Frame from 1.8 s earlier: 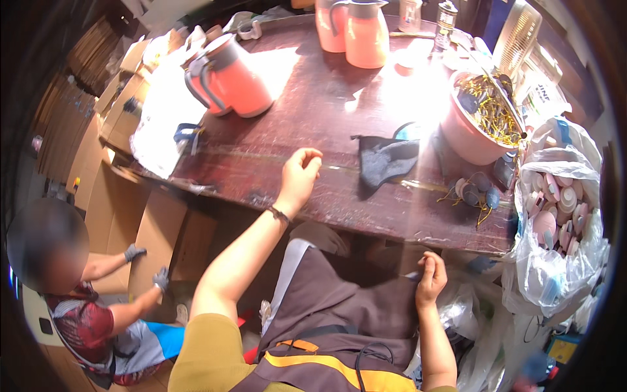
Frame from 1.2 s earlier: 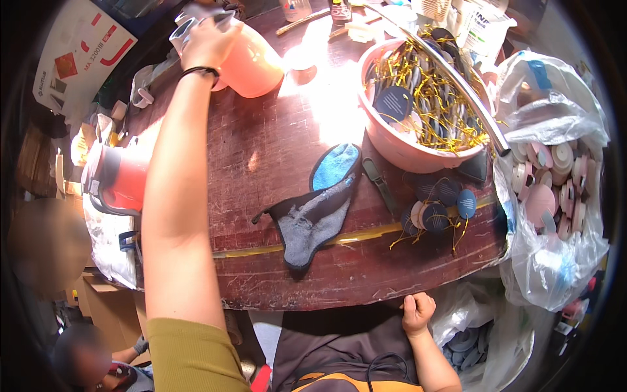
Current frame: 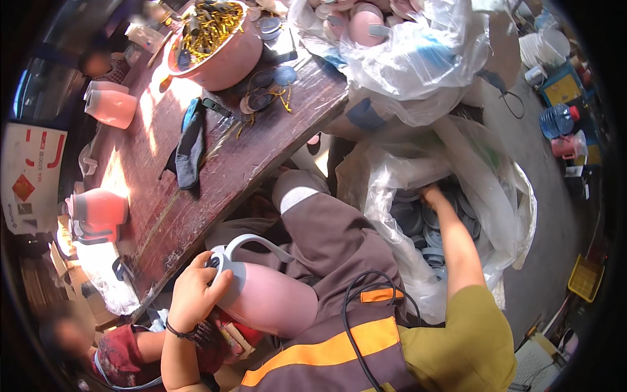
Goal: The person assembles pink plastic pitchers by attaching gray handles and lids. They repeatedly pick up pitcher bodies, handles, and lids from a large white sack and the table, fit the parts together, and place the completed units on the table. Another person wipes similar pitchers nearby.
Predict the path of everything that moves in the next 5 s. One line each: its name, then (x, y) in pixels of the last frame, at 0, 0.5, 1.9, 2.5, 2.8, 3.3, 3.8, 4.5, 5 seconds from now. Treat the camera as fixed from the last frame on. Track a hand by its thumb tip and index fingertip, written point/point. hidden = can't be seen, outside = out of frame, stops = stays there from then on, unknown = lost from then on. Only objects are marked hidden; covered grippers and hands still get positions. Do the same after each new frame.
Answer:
pink pitcher with gray handle: (263, 296) (275, 248) (227, 268) (216, 256) (219, 259) (222, 272) (211, 246) (207, 276) (205, 285)
gray round pitcher base: hidden (345, 197) (304, 199) (294, 208) (292, 213) (280, 246) (289, 220) hidden hidden
pink pitcher lid: hidden hidden hidden hidden hidden hidden hidden (374, 22) (259, 215)
left hand: (229, 276)/(217, 285) (211, 259)/(231, 249) (222, 321)/(212, 291) (183, 287)/(189, 260) (192, 283)/(199, 259) (204, 276)/(216, 267) (214, 280)/(194, 256) (208, 289)/(201, 272) (245, 278)/(235, 263)
right hand: (416, 187)/(417, 186) (349, 216)/(361, 187) (315, 190)/(297, 205) (303, 200)/(292, 205) (308, 211)/(300, 209) (301, 303)/(287, 257) (292, 283)/(290, 232) (371, 19)/(379, 0) (261, 222)/(247, 180)

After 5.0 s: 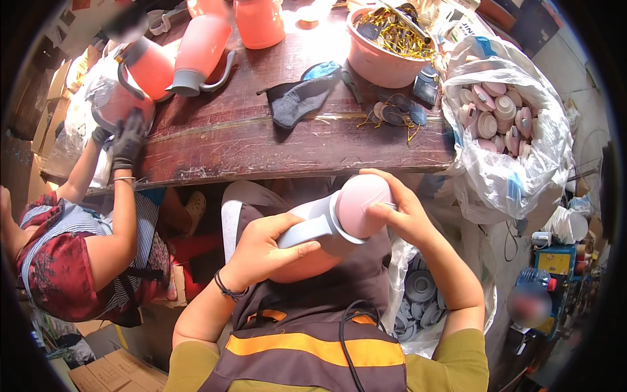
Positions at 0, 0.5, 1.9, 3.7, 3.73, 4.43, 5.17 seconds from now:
pink pitcher with gray handle: (312, 238) (300, 245) (284, 260) (294, 231) (295, 235) (290, 269) (290, 277)
pink pitcher lid: (363, 205) (352, 213) (355, 266) (360, 236) (356, 245) (350, 271) (323, 302)
left hand: (315, 249)/(307, 229) (303, 255)/(296, 236) (313, 267)/(320, 251) (305, 242)/(312, 232) (304, 241)/(311, 230) (304, 245)/(311, 234) (327, 246)/(331, 240)
right hand: (369, 212)/(368, 170) (361, 212)/(361, 174) (355, 288)/(358, 232) (344, 254)/(357, 214) (344, 265)/(352, 228) (341, 297)/(333, 269) (322, 319)/(310, 322)

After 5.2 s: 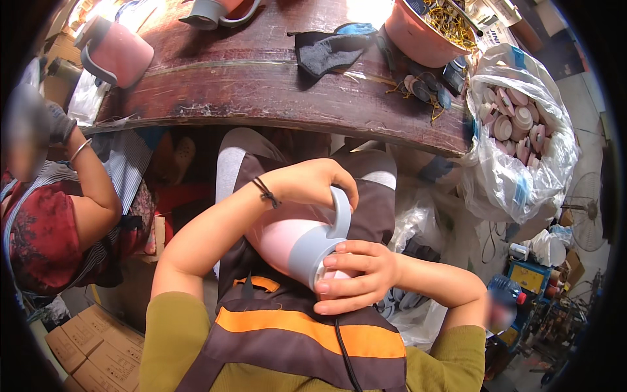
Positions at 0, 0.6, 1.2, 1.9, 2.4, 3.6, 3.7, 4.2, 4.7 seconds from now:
pink pitcher with gray handle: (296, 240) (307, 209) (291, 233) (289, 237) (314, 199) (343, 158) (342, 153) (324, 169) (315, 176)
pink pitcher lid: (335, 273) (376, 211) (356, 236) (288, 276) (376, 198) (355, 96) (350, 92) (335, 106) (328, 111)
dark round tag with gold tie: (444, 99) (444, 99) (444, 99) (444, 99) (444, 99) (444, 101) (442, 102) (400, 142) (332, 187)
left hand: (343, 211)/(346, 205) (342, 221)/(336, 205) (331, 215)/(325, 200) (334, 199)/(342, 194) (340, 206)/(333, 187) (322, 187)/(322, 179) (321, 181)/(323, 173) (302, 175)/(313, 171) (299, 170)/(306, 163)
right hand: (329, 291)/(322, 295) (366, 207)/(370, 186) (357, 247)/(361, 213) (325, 284)/(310, 278) (363, 209)/(367, 177) (443, 106)/(456, 100) (441, 106)/(453, 101) (402, 143)/(397, 141) (332, 193)/(328, 182)

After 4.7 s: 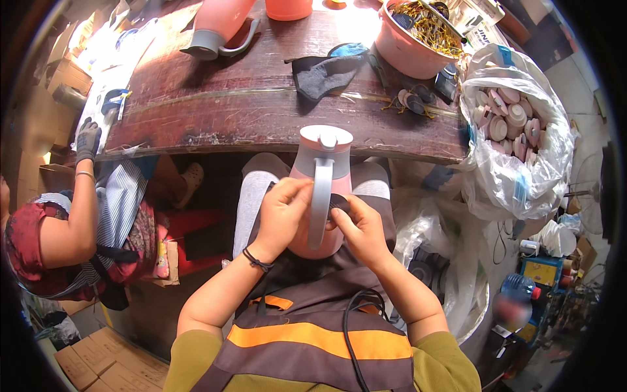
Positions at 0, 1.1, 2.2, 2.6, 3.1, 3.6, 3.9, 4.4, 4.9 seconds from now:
pink pitcher with gray handle: (319, 196) (320, 192) (315, 213) (259, 140) (236, 78) (174, 11) stops
pink pitcher lid: (326, 136) (322, 139) (332, 168) (266, 76) (215, 38) outside stops
dark round tag with gold tie: (337, 205) (339, 217) (300, 163) (289, 151) hidden hidden hidden hidden hidden
pink pitcher with gray handle: (289, 8) (289, 8) (289, 8) (289, 8) (289, 8) (289, 8) outside (243, 14) (347, 232)
left hand: (305, 190)/(310, 184) (319, 222)/(326, 210) (314, 176)/(312, 161) (316, 207)/(309, 174) (280, 152)/(272, 143) (253, 46)/(243, 34) outside outside (270, 226)/(239, 186)
right hand: (337, 210)/(332, 200) (333, 227)/(326, 220) (356, 220)/(371, 194) (314, 139)/(325, 109) (274, 167)/(289, 118) (370, 196)/(369, 189) (365, 190)/(365, 182) (401, 216)/(402, 210) (392, 253)/(388, 260)

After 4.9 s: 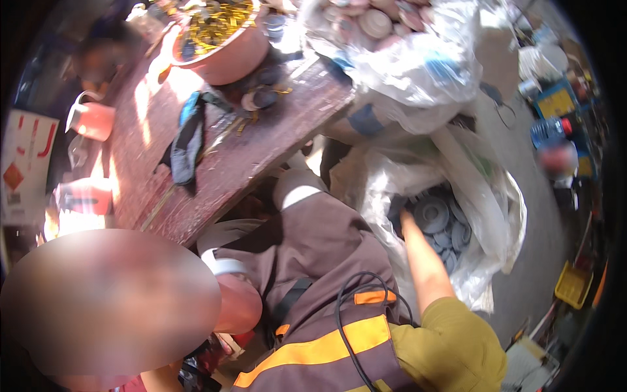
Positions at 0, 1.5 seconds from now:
pink pitcher with gray handle: (232, 297) (244, 244)
left hand: (195, 315)/(174, 297) (176, 299)/(186, 265)
right hand: (395, 205)/(398, 212) (320, 242)/(304, 222)

